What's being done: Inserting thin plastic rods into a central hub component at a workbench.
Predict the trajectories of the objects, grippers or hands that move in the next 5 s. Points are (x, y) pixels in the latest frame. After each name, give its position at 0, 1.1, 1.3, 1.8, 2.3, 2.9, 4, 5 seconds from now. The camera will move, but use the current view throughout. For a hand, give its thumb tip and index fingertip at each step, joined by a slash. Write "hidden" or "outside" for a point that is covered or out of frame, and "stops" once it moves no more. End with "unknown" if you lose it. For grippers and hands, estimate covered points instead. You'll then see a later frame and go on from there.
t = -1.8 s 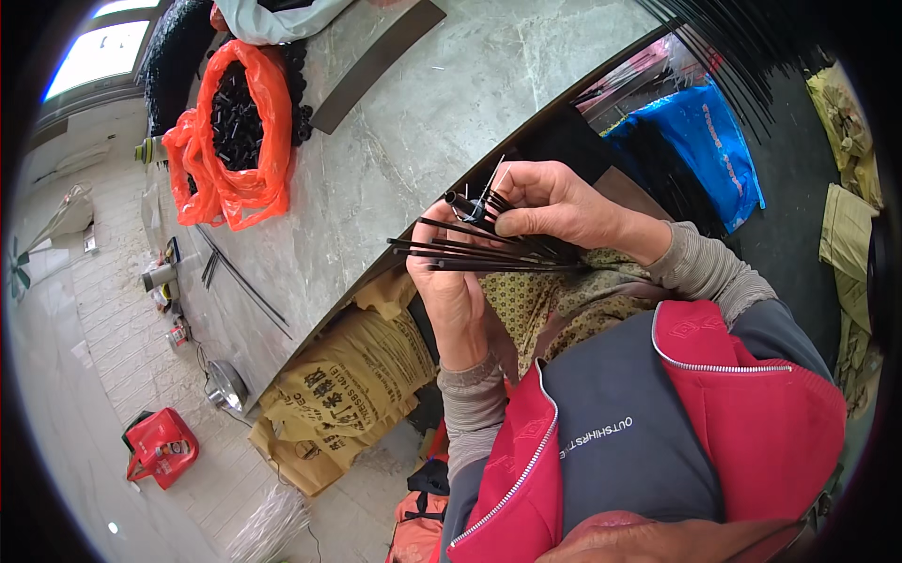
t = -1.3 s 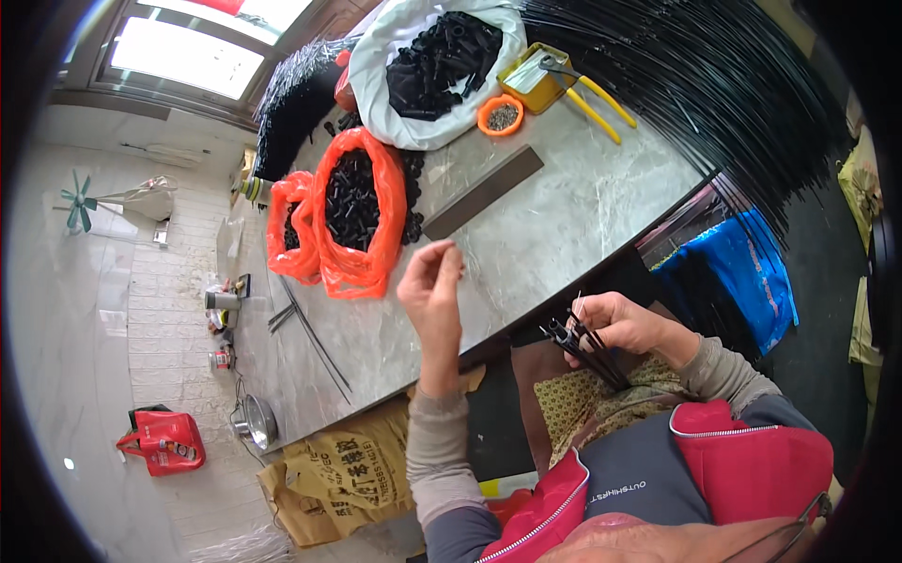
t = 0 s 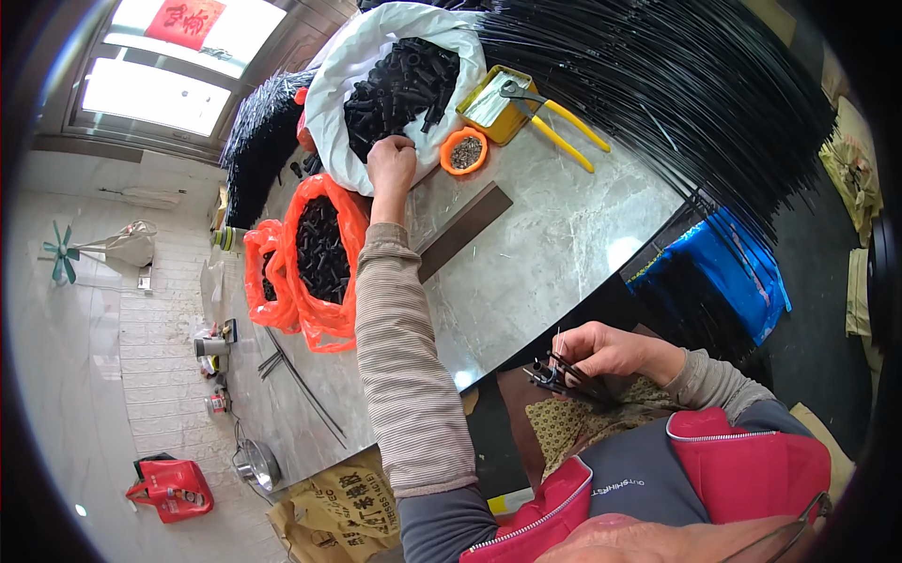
bundle of thin black umbrella ribs: (575, 383) (581, 383) (580, 390) (581, 395) (584, 398) (582, 393) (582, 395) (582, 402)
black plastic hub: hidden (482, 288) (494, 312) (516, 326) (540, 327) (536, 315) (532, 320) (531, 332)
left hand: (404, 150)/(408, 142) (483, 297)/(489, 274) (494, 324)/(501, 298) (514, 336)/(518, 310) (512, 324)/(529, 303) (535, 325)/(543, 299) (538, 332)/(536, 308) (539, 347)/(536, 325)
right hand: (569, 381)/(562, 374) (564, 360)/(556, 351) (566, 364)/(553, 355) (564, 366)/(554, 357) (572, 360)/(553, 348) (575, 347)/(559, 345) (574, 353)/(557, 346) (569, 360)/(561, 355)

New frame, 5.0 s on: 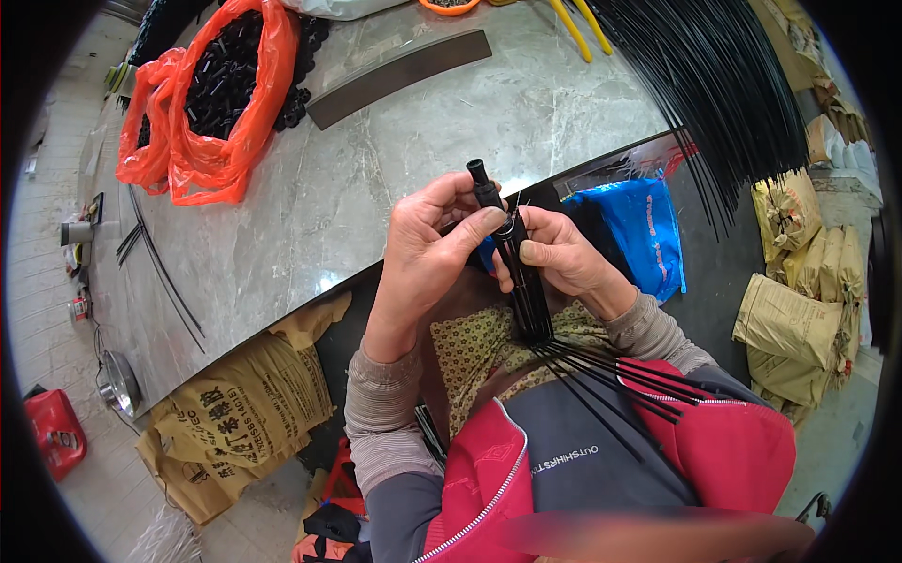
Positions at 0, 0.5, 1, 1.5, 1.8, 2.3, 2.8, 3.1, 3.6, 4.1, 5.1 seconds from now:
bundle of thin black umbrella ribs: (531, 303) (537, 301) (541, 300) (543, 299) (545, 301) (550, 304) (552, 300) (554, 300) (562, 294) stops
black plastic hub: (488, 196) (519, 186) (530, 180) (527, 182) (529, 188) (545, 185) (549, 180) (549, 181) (570, 180) (555, 181) (554, 193)
left hand: (497, 216)/(495, 189) (499, 185)/(507, 172) (526, 194)/(528, 174) (526, 198)/(527, 174) (531, 204)/(535, 182) (533, 198)/(540, 178) (549, 197)/(548, 174) (553, 199)/(553, 184) (534, 199)/(542, 187) (564, 193)/(559, 174) (544, 229)/(545, 142)
right hand: (525, 244)/(508, 239) (545, 238)/(511, 226) (556, 235)/(522, 226) (551, 236)/(524, 229) (555, 241)/(527, 235) (562, 237)/(533, 227) (571, 236)/(534, 228) (562, 230)/(542, 238) (573, 222)/(557, 233) (570, 230)/(551, 238) (578, 237)/(534, 233)

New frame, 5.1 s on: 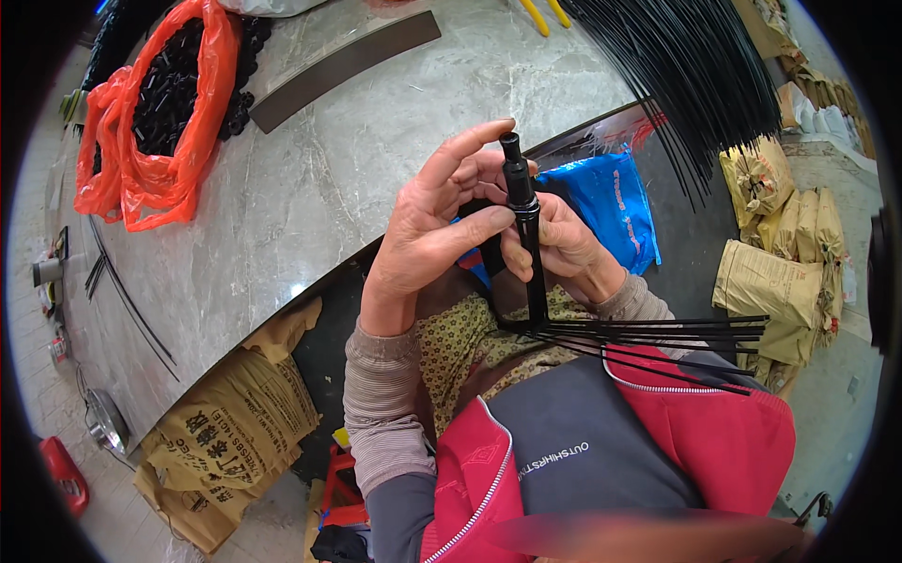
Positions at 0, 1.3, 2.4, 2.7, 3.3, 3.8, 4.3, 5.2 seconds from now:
black plastic hub: (517, 175) (509, 166) (507, 157) (507, 160) (496, 162) (503, 159) (512, 159) (491, 166)
left hand: (509, 215)/(503, 121) (516, 209)/(499, 131) (506, 165)/(509, 157) (499, 166)/(506, 156) (496, 178)/(497, 149) (502, 171)/(511, 145) (515, 178)/(520, 157) (497, 185)/(499, 155)
right hand: (547, 220)/(500, 219) (502, 236)/(491, 187) (505, 219)/(493, 191) (503, 222)/(489, 196) (495, 228)/(493, 219) (503, 222)/(495, 218) (505, 221)/(502, 226) (498, 230)/(496, 224)

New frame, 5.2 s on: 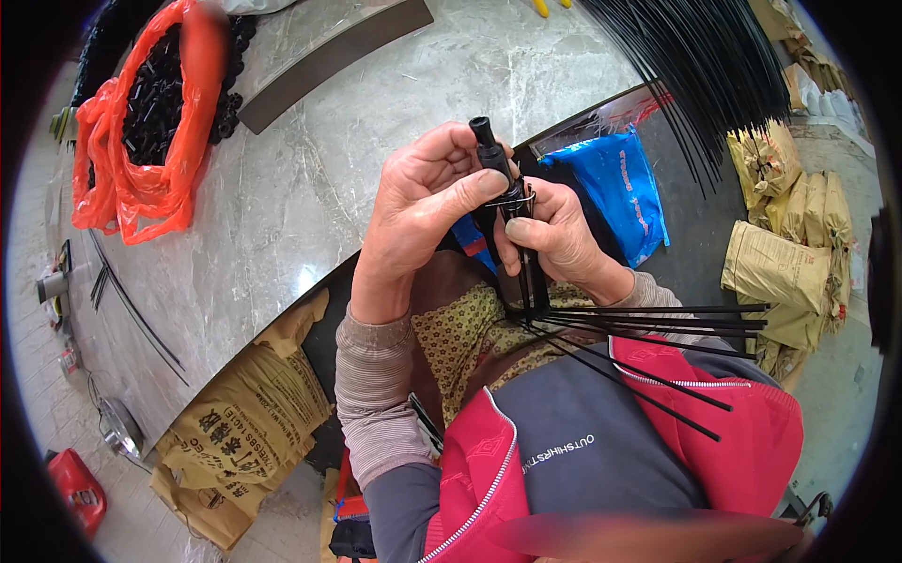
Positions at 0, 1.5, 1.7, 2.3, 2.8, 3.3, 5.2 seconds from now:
bundle of thin black umbrella ribs: (531, 284) (528, 280) (528, 281) (525, 283) (528, 285) (527, 284) (524, 302)
black plastic hub: (492, 158) (497, 167) (495, 168) (489, 163) (492, 165) (487, 169) (444, 194)
left hand: (499, 177)/(500, 145) (499, 213)/(491, 152) (494, 219)/(487, 152) (487, 177)/(493, 153) (486, 195)/(495, 156) (490, 210)/(480, 150) (462, 238)/(443, 182)
right hand: (502, 223)/(500, 216) (509, 213)/(484, 197) (503, 226)/(485, 199) (500, 225)/(485, 198) (503, 226)/(500, 213) (498, 231)/(491, 204) (477, 249)/(472, 232)

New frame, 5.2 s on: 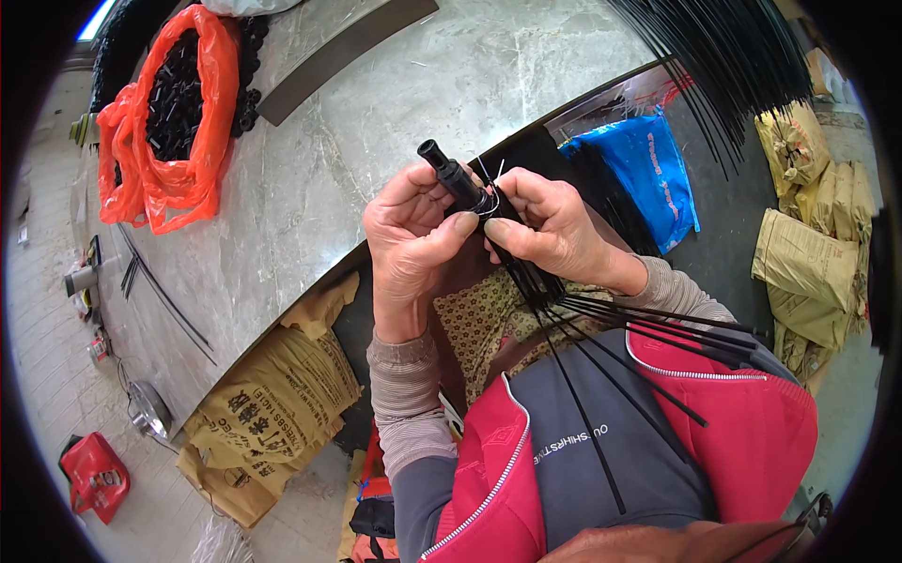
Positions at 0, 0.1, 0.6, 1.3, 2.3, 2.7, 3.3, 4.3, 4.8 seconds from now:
black plastic hub: (454, 176) (451, 181) (453, 177) (457, 166) (458, 159) (460, 154) (485, 142) stops
left hand: (473, 218)/(453, 164) (468, 226)/(454, 173) (462, 215)/(446, 161) (464, 195)/(452, 153) (462, 177)/(453, 162) (450, 172)/(457, 153) (460, 190)/(472, 139) (503, 150)/(496, 125) (498, 158)/(496, 128)
right hand: (490, 229)/(486, 213) (489, 233)/(484, 216) (487, 223)/(481, 209) (484, 215)/(481, 199) (485, 214)/(487, 206) (490, 203)/(487, 198) (510, 186)/(494, 182) (520, 185)/(510, 203) (521, 189)/(510, 207)

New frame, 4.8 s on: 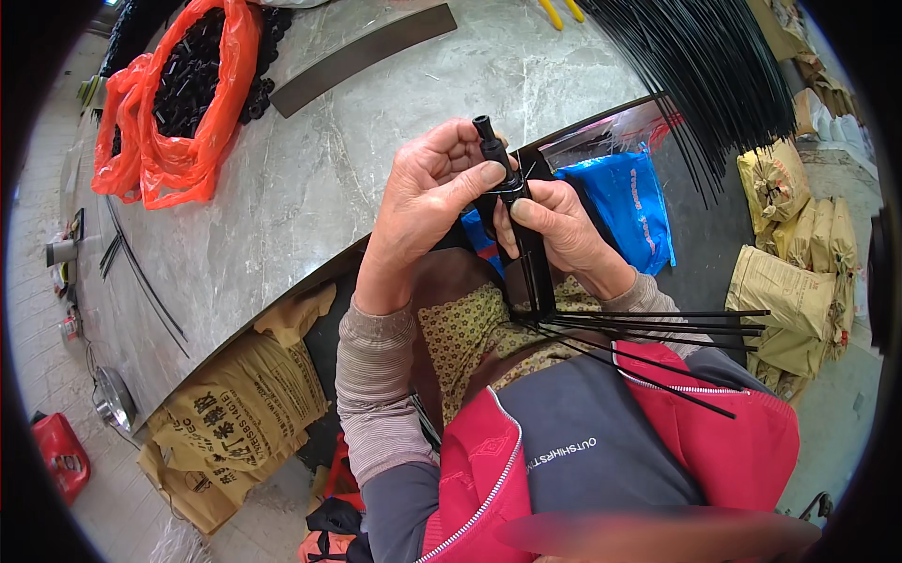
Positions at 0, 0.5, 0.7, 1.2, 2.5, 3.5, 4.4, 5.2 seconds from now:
bundle of thin black umbrella ribs: (531, 284) (533, 280) (533, 281) (532, 281) (539, 298) (541, 299) (542, 295) (550, 296)
black plastic hub: (495, 153) (502, 151) (502, 150) (482, 161) (447, 208) (454, 218) (455, 222) (443, 219)
left hand: (501, 169)/(501, 142) (493, 154)/(502, 139) (494, 169)/(499, 138) (491, 197)/(483, 156) (459, 246)/(454, 202) (466, 261)/(461, 213) stops
right hand: (517, 202)/(504, 220) (522, 196)/(504, 209) (524, 196)/(504, 207) (502, 204)/(497, 211) (496, 242)/(482, 247) (491, 249)/(491, 250) (495, 253)/(495, 249) (488, 260)/(490, 248)

